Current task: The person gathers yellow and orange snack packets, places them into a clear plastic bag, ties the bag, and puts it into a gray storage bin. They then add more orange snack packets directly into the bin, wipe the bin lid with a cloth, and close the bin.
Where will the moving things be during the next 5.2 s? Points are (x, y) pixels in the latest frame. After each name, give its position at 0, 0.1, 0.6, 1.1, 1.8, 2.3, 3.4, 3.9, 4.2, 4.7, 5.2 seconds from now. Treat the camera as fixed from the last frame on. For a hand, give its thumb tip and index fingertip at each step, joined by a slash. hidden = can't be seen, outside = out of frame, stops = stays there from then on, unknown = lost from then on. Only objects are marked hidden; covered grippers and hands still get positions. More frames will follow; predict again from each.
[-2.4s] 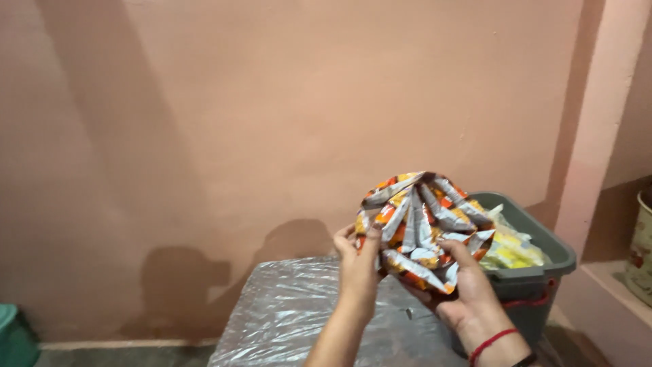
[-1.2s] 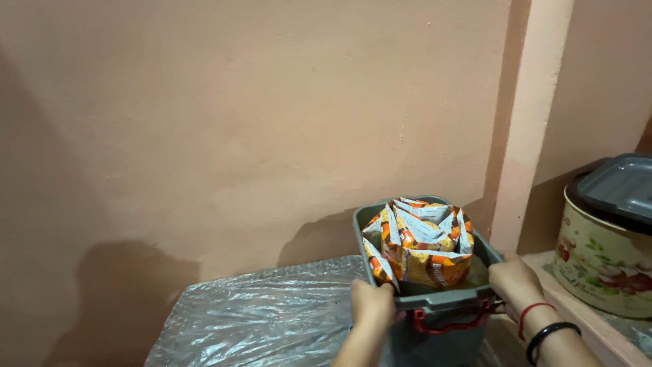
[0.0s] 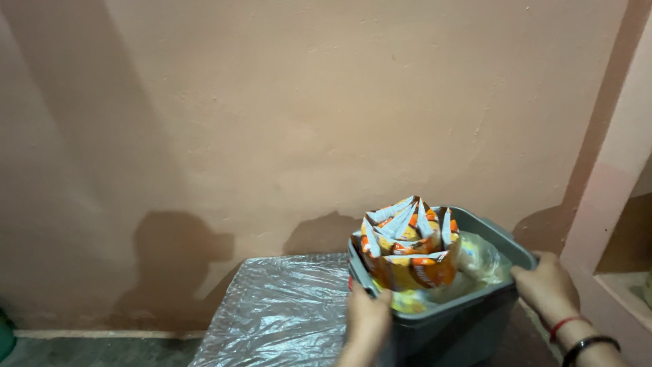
bundle of orange snack packets: (410, 246) (410, 246) (410, 246) (378, 249) (402, 261) (397, 255) (401, 258) (404, 256) (407, 256) (404, 262) (412, 263)
gray storage bin with red handles: (443, 301) (439, 304) (406, 308) (406, 307) (414, 302) stops
left hand: (387, 293)/(367, 278) (366, 282)/(353, 269) (333, 279)/(317, 257) (337, 279)/(319, 256) (375, 235)/(356, 219) (369, 236)/(356, 225) (380, 239)/(360, 232) (374, 242)/(374, 231) (383, 239)/(382, 229) (386, 244)/(383, 235) (402, 252)/(398, 242)
right hand: (514, 270)/(527, 263) (508, 281)/(533, 277) (438, 236)/(458, 227) (346, 250)/(353, 220) (397, 243)/(399, 209) (419, 238)/(421, 228) (409, 214)/(420, 205) (388, 246)/(394, 229) (400, 250)/(405, 231) (405, 234)/(414, 222) (431, 240)/(433, 242)

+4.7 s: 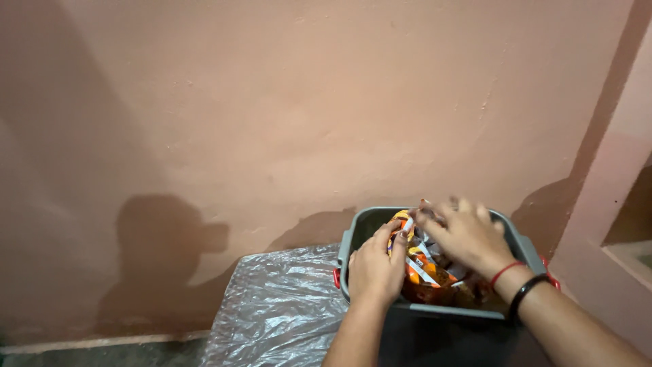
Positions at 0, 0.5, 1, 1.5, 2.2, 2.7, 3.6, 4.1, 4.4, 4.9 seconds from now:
bundle of orange snack packets: (428, 260) (436, 260) (446, 258) (571, 337) stops
left hand: (401, 235)/(396, 223) (420, 244)/(413, 230) (428, 241)/(420, 227) (440, 236)/(432, 210) outside outside outside outside outside outside
right hand: (421, 221)/(429, 205) (451, 226)/(450, 226) (458, 228)/(453, 226) (464, 203)/(468, 205) outside outside outside outside outside outside

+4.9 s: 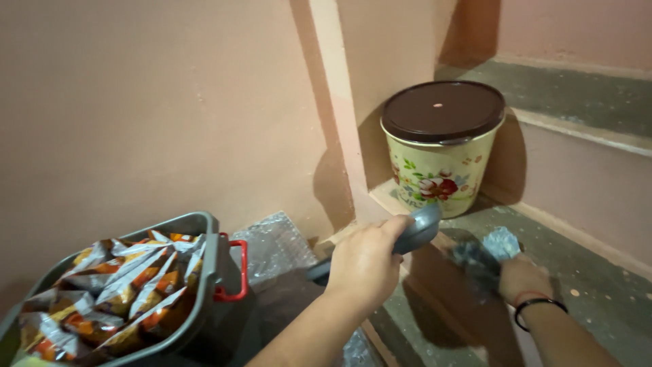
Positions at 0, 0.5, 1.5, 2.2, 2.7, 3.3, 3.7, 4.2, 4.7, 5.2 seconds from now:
gray bin lid: (382, 243) (342, 252) outside outside outside outside outside outside outside outside
light blue patterned cloth: (487, 257) (478, 192) outside outside outside outside outside outside (102, 259) outside
left hand: (396, 257)/(408, 224) (354, 235)/(330, 190) outside outside outside outside outside outside outside outside
right hand: (501, 275)/(504, 269) (496, 189)/(492, 192) outside outside outside/(35, 154) outside/(48, 168) outside outside (124, 188)/(122, 203) outside

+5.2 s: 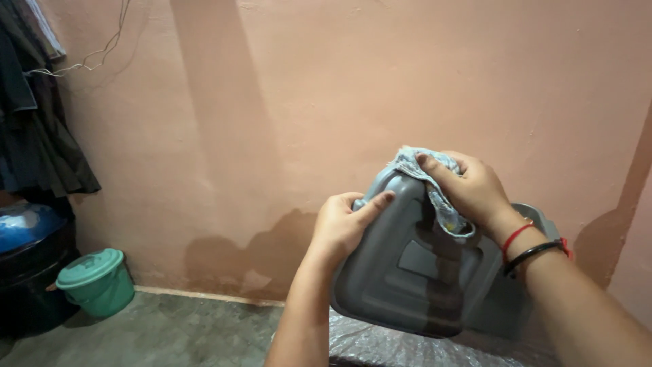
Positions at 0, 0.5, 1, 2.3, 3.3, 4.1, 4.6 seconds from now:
gray bin lid: (413, 255) (403, 236) (403, 243) (411, 231) (386, 230) (405, 223) (399, 229)
light blue patterned cloth: (433, 183) (460, 208) (415, 219) (428, 195) (472, 216) (373, 224) (455, 220)
left hand: (392, 197)/(384, 210) (340, 187)/(344, 220) (341, 198)/(353, 227) (345, 197)/(362, 221) (287, 220)/(304, 226) (317, 211)/(327, 197) (318, 214)/(328, 201)
right hand: (428, 161)/(425, 170) (457, 205)/(481, 197) (413, 218)/(421, 211) (417, 215)/(431, 190) (474, 185)/(461, 195) (367, 224)/(379, 220) (455, 197)/(467, 209)

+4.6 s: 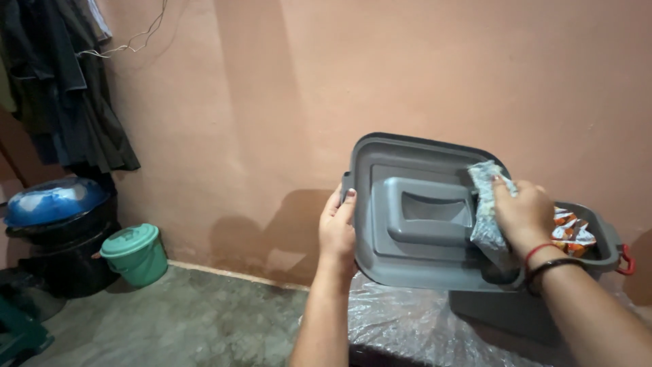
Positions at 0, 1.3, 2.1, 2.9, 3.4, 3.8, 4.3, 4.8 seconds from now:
gray bin lid: (433, 212) (425, 215) (450, 215) (492, 199) (518, 234) (493, 209) (599, 210) (610, 226)
light blue patterned cloth: (489, 206) (471, 197) (502, 189) (430, 227) (593, 186) (572, 222) (506, 214) outside
left hand: (349, 193)/(358, 180) (343, 198)/(356, 189) (361, 198)/(369, 186) (392, 198)/(397, 186) (413, 202)/(420, 194) (412, 190)/(415, 179) (456, 189)/(478, 193) (529, 188)/(525, 186)
right hand: (492, 182)/(503, 195) (474, 198)/(492, 191) (502, 180)/(511, 169) (446, 264)/(434, 247) (603, 202)/(595, 185) (562, 235)/(569, 221) (496, 221)/(486, 207) outside

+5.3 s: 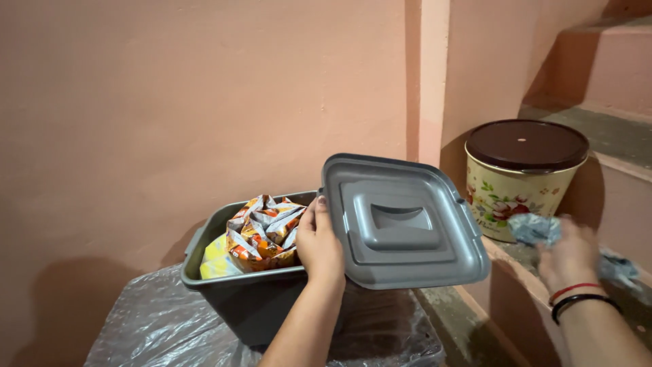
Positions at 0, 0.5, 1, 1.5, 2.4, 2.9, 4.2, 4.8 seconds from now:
gray bin lid: (401, 221) (373, 200) (293, 131) (286, 209) (291, 219) (293, 219) (297, 222) (292, 221)
light blue patterned cloth: (555, 240) (571, 263) hidden hidden hidden hidden hidden hidden
left hand: (318, 200)/(323, 196) (255, 196)/(260, 177) (207, 165)/(161, 134) (226, 216)/(211, 230) (239, 222)/(227, 234) (241, 228)/(237, 239) (245, 226)/(240, 241) (237, 224)/(245, 241)
right hand: (567, 221)/(571, 222) (451, 205)/(436, 182) (419, 97)/(380, 128) (344, 188)/(353, 197) (332, 203)/(352, 211) (332, 198)/(355, 205) (336, 203)/(358, 202) (332, 202)/(350, 200)

